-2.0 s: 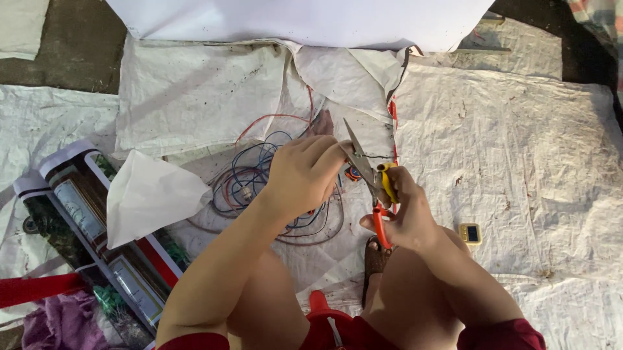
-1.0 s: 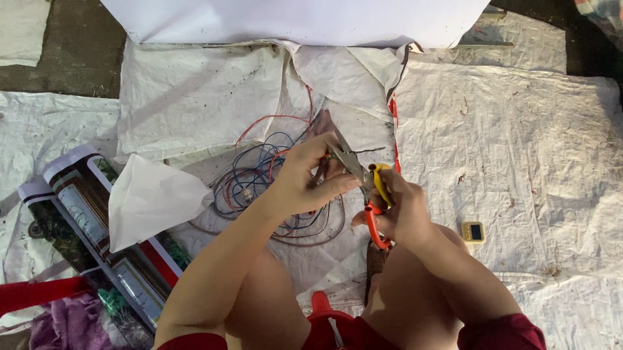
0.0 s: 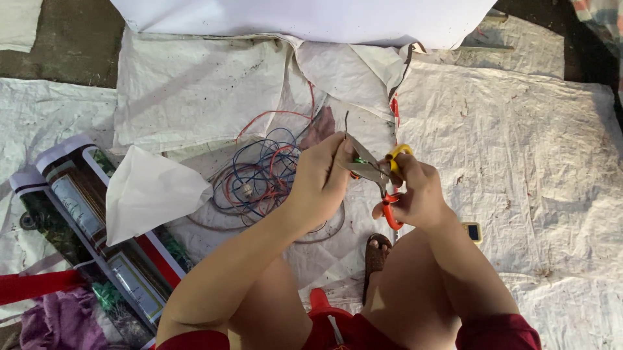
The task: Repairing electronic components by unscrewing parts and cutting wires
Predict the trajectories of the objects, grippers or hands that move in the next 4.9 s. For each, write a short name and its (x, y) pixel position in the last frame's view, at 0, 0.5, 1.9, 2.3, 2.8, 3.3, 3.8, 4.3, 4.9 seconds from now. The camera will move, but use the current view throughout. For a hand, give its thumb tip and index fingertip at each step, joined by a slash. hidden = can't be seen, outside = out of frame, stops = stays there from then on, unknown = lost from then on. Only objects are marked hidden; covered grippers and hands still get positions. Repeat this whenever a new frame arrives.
scissors with orange and yellow handles: (380, 176) (381, 177) (379, 168) (383, 167) (381, 161) (387, 167) stops
red cable with green and black leads: (354, 162) (357, 164) (354, 142) (360, 140) (357, 145) (362, 157) (361, 156) (362, 158) (362, 161)
left hand: (350, 140)/(354, 173) (350, 140)/(353, 174) (348, 133)/(338, 127) (365, 141)/(365, 124) (354, 146)/(366, 142) (348, 155)/(367, 150) (349, 156)/(366, 150) (350, 157)/(367, 153) (350, 161)/(365, 161)
right hand: (368, 225)/(392, 168) (372, 232)/(390, 170) (372, 199)/(382, 187) (374, 202)/(375, 180) (364, 201)/(394, 164) (384, 188)/(404, 157) (389, 187)/(402, 168) (372, 201)/(402, 158) (383, 196)/(402, 165)

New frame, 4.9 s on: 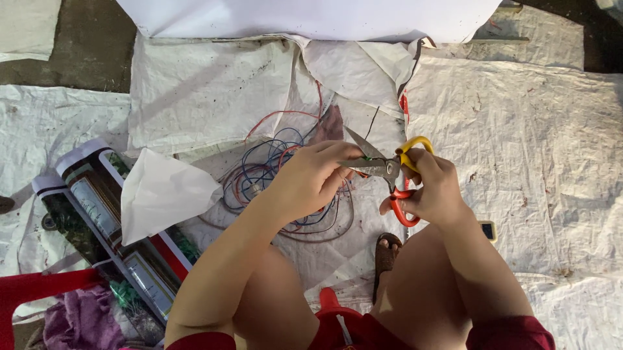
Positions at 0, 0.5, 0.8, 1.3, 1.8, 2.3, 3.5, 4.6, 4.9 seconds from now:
scissors with orange and yellow handles: (388, 168) (387, 163) (386, 166) (384, 163) (383, 161) (378, 156) (379, 157) (383, 163) (384, 163)
red cable with green and black leads: (361, 159) (361, 150) (360, 147) (357, 143) (354, 141) (351, 137) (351, 142) (360, 140) (357, 141)
left hand: (349, 160)/(365, 159) (357, 155)/(367, 151) (354, 151)/(363, 150) (349, 148)/(360, 142) (347, 142)/(355, 141) (344, 141)/(351, 137) (346, 144)/(347, 143) (357, 145)/(355, 138) (363, 149)/(348, 134)
right hand: (387, 194)/(406, 163) (374, 202)/(401, 166) (387, 221)/(388, 170) (381, 220)/(391, 167) (367, 210)/(393, 164) (371, 193)/(389, 162) (365, 202)/(391, 161) (390, 182)/(374, 173) (392, 201)/(374, 173)

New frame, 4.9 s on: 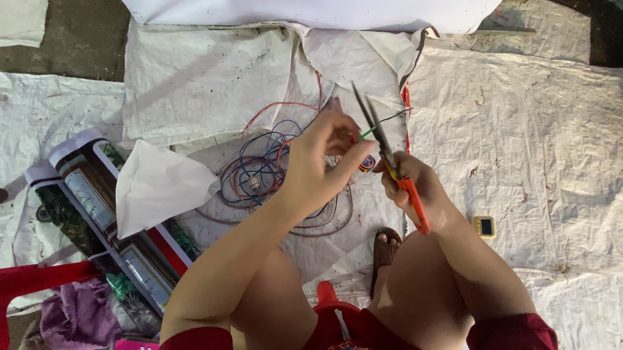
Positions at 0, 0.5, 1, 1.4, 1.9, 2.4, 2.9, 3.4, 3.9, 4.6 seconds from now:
scissors with orange and yellow handles: (388, 158) (389, 161) (387, 162) (386, 160) (385, 159) (387, 158) (388, 160) (392, 179) (385, 177) (385, 171)
red cable with green and black leads: (363, 136) (367, 138) (364, 137) (359, 135) (359, 134) (359, 134) (360, 142) (363, 164) (357, 160) (352, 158)
left hand: (369, 145)/(353, 128) (362, 142)/(368, 140) (353, 139)/(363, 135) (348, 132)/(356, 129) (352, 133)/(354, 127) (350, 133)/(358, 124) (352, 132)/(367, 155) (364, 173)/(353, 174) (354, 161)/(348, 160) (369, 176)/(351, 162)
right hand: (397, 198)/(378, 169) (403, 196)/(379, 172) (396, 198)/(382, 182) (388, 186)/(385, 180) (388, 183)/(381, 180) (383, 192)/(389, 178) (394, 195)/(384, 172) (417, 227)/(386, 186) (402, 221)/(385, 190) (384, 226)/(393, 184)

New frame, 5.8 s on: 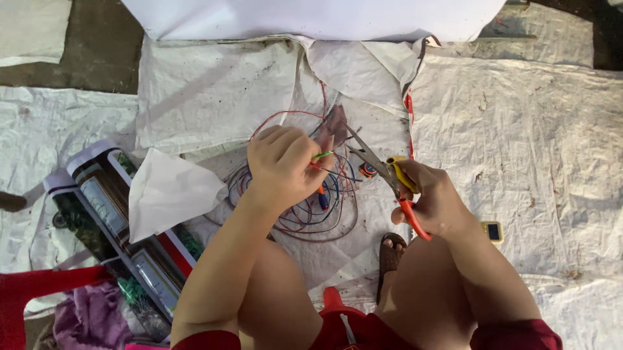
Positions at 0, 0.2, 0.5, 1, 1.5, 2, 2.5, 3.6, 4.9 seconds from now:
scissors with orange and yellow handles: (387, 175) (383, 180) (380, 182) (381, 181) (379, 181) (379, 176) (380, 170) (384, 163) (379, 165)
red cable with green and black leads: (320, 157) (332, 158) (347, 164) (344, 163) (339, 160) (337, 155) (334, 152) (344, 144) (328, 147)
left hand: (324, 139)/(309, 164) (327, 145)/(321, 161) (348, 170)/(342, 166) (377, 175)/(333, 166) (377, 175)/(322, 170) (377, 170)/(321, 165) (376, 164)/(321, 163) (372, 153)/(348, 141) (365, 145)/(320, 155)
right hand: (382, 230)/(396, 182) (380, 235)/(391, 183) (394, 236)/(382, 191) (391, 230)/(379, 192) (380, 225)/(385, 200) (370, 212)/(389, 200) (369, 207)/(394, 190) (376, 192)/(394, 192) (371, 201)/(391, 179)

